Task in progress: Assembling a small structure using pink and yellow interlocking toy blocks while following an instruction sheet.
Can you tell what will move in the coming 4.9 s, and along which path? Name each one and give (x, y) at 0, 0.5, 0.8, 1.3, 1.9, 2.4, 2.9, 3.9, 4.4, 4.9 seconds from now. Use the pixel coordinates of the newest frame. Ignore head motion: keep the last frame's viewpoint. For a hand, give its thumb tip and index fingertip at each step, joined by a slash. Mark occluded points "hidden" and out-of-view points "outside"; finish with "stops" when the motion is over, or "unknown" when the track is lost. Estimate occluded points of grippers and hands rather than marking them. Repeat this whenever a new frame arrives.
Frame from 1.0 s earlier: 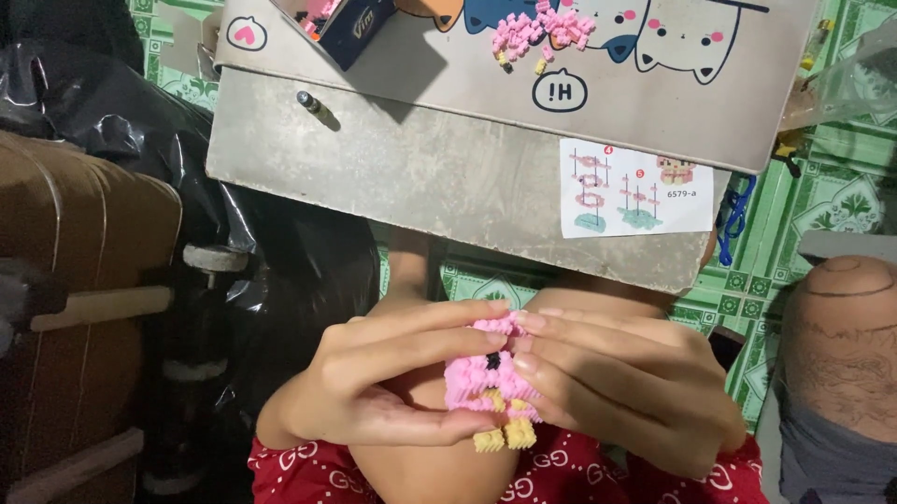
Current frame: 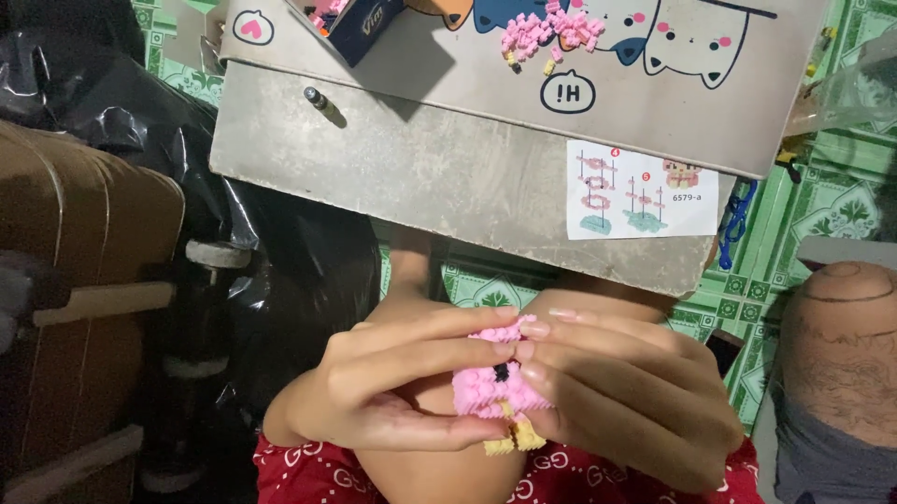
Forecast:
pink and yellow block figure: (500, 385) (494, 397) (494, 403) (518, 390) (520, 398) (515, 393) (502, 395) (498, 361) (513, 380) (486, 388)
left hand: (500, 439)/(501, 344) (492, 457)/(491, 363) (473, 439)/(487, 379) (467, 459)/(474, 359) (481, 465)/(483, 407) (483, 463)/(486, 410) (503, 475)/(503, 428) (504, 466)/(500, 433) (458, 432)/(492, 371) (439, 416)/(468, 406)
right hand: (538, 425)/(531, 385) (526, 442)/(516, 405) (526, 440)/(532, 415) (538, 393)/(534, 336) (552, 386)/(549, 341) (560, 391)/(539, 381) (537, 387)/(527, 394) (514, 367)/(532, 323) (540, 422)/(579, 362) (494, 428)/(532, 381)

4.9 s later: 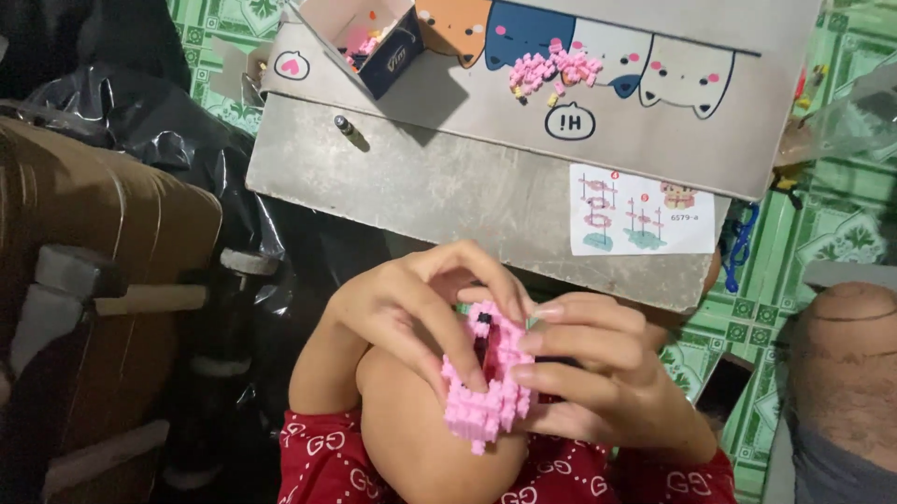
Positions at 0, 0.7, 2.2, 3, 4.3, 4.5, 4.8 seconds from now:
pink and yellow block figure: (489, 375) (501, 367) (508, 365) (509, 371) (497, 364) stops
left hand: (446, 393)/(472, 384) (478, 451)/(474, 392) (497, 419)/(491, 392) (489, 451)/(483, 346) (475, 372)/(480, 354) (482, 378)/(479, 357) (486, 371)/(482, 361)
right hand: (497, 421)/(532, 370) (530, 412)/(512, 395) (516, 393)/(517, 396) (520, 415)/(543, 358) (519, 388)/(516, 366) (510, 389)/(505, 368) (509, 389)/(505, 364)

